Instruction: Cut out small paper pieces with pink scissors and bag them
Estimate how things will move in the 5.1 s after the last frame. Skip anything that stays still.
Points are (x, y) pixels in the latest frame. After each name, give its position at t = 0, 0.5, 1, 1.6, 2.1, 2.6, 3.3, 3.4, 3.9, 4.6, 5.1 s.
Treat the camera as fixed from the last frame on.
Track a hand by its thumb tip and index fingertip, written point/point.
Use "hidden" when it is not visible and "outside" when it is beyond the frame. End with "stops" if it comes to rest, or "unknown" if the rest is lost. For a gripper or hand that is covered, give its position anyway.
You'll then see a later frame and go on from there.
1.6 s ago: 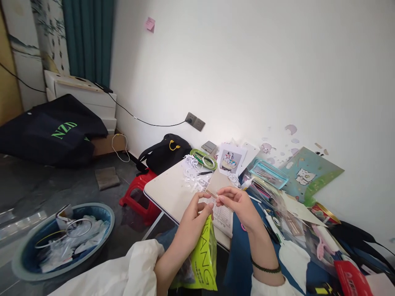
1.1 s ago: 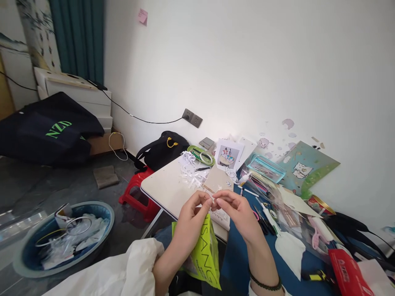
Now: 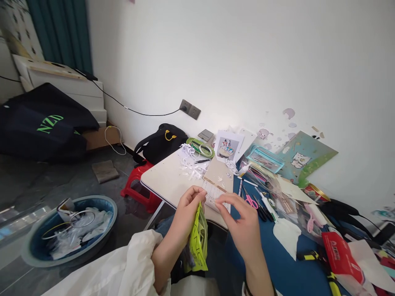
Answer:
small paper cutout: (214, 201) (208, 218) hidden hidden hidden hidden hidden hidden hidden hidden hidden
small paper cutout: hidden hidden hidden (217, 194) (213, 197) (211, 195) (206, 226) (205, 226) hidden hidden hidden
left hand: (208, 190)/(204, 196) (208, 193)/(205, 199) (208, 194)/(205, 201) (212, 198)/(211, 194) (209, 195)/(207, 201) (208, 193)/(207, 201) (205, 194)/(205, 202) (206, 195)/(206, 202) (207, 196)/(207, 202) stops
right hand: (218, 204)/(214, 209) (219, 222)/(209, 224) (226, 187)/(226, 185) (220, 193)/(219, 195) (217, 194)/(215, 198) (216, 194)/(215, 194) (217, 230)/(206, 230) (213, 235)/(201, 232) (231, 205)/(225, 204) (221, 179)/(221, 176) (223, 178)/(224, 176)

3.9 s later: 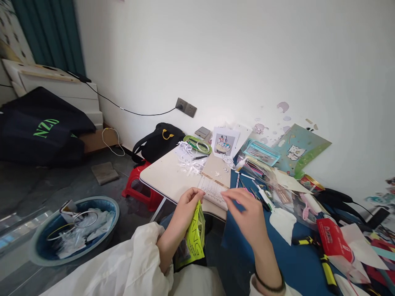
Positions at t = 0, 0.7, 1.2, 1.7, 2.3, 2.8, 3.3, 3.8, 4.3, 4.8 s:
right hand: (226, 197)/(221, 197) (218, 175)/(218, 172) (220, 174)/(221, 172) (221, 172)/(221, 170) (219, 163)/(217, 161) (223, 158)/(221, 157) (217, 153)/(214, 152) (206, 151)/(204, 150) (230, 179)/(226, 178) (214, 172)/(211, 171)

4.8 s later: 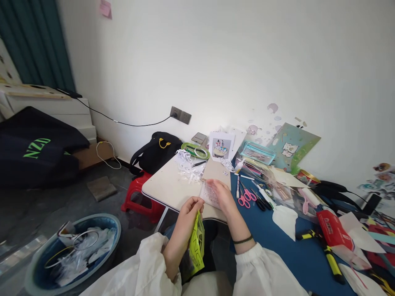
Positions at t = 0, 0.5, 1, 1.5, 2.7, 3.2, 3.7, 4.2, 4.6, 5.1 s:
lime green zip pouch: (195, 245) (199, 245) (202, 243) (207, 238) (213, 240) (215, 243) (219, 245) (219, 252) (223, 238) (228, 231)
left hand: (203, 198)/(204, 205) (205, 198)/(206, 204) (201, 195)/(205, 202) (205, 196)/(207, 206) (232, 224)/(228, 229) (233, 222)/(229, 227) (229, 210)/(231, 215) (231, 212)/(233, 214) (240, 236)/(238, 228) (240, 231)/(238, 218)
right hand: (214, 177)/(211, 176) (228, 176)/(225, 173) (222, 194)/(218, 195) (218, 245)/(210, 240) (239, 227)/(237, 242) (239, 227)/(237, 230) (238, 209)/(236, 205) (235, 210)/(232, 214) (245, 204)/(242, 208) (245, 207)/(241, 206)

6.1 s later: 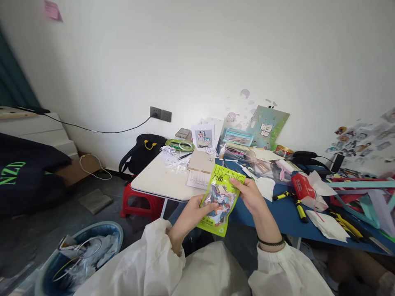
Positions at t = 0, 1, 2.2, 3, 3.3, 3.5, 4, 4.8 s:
lime green zip pouch: (220, 200) (206, 213) (248, 184) stops
left hand: (218, 203)/(219, 205) (207, 187)/(210, 188) (189, 183)/(191, 184) (192, 173)/(190, 168) (192, 167)/(190, 164) (193, 166)/(191, 163) (195, 167)/(192, 163) (206, 183)/(200, 172)
right hand: (228, 178)/(224, 179) (216, 192)/(213, 194) (253, 163)/(255, 159) (213, 171)/(213, 166) (212, 172)/(211, 169) (211, 173)/(211, 169) (214, 170)/(213, 166) (214, 170)/(214, 166)

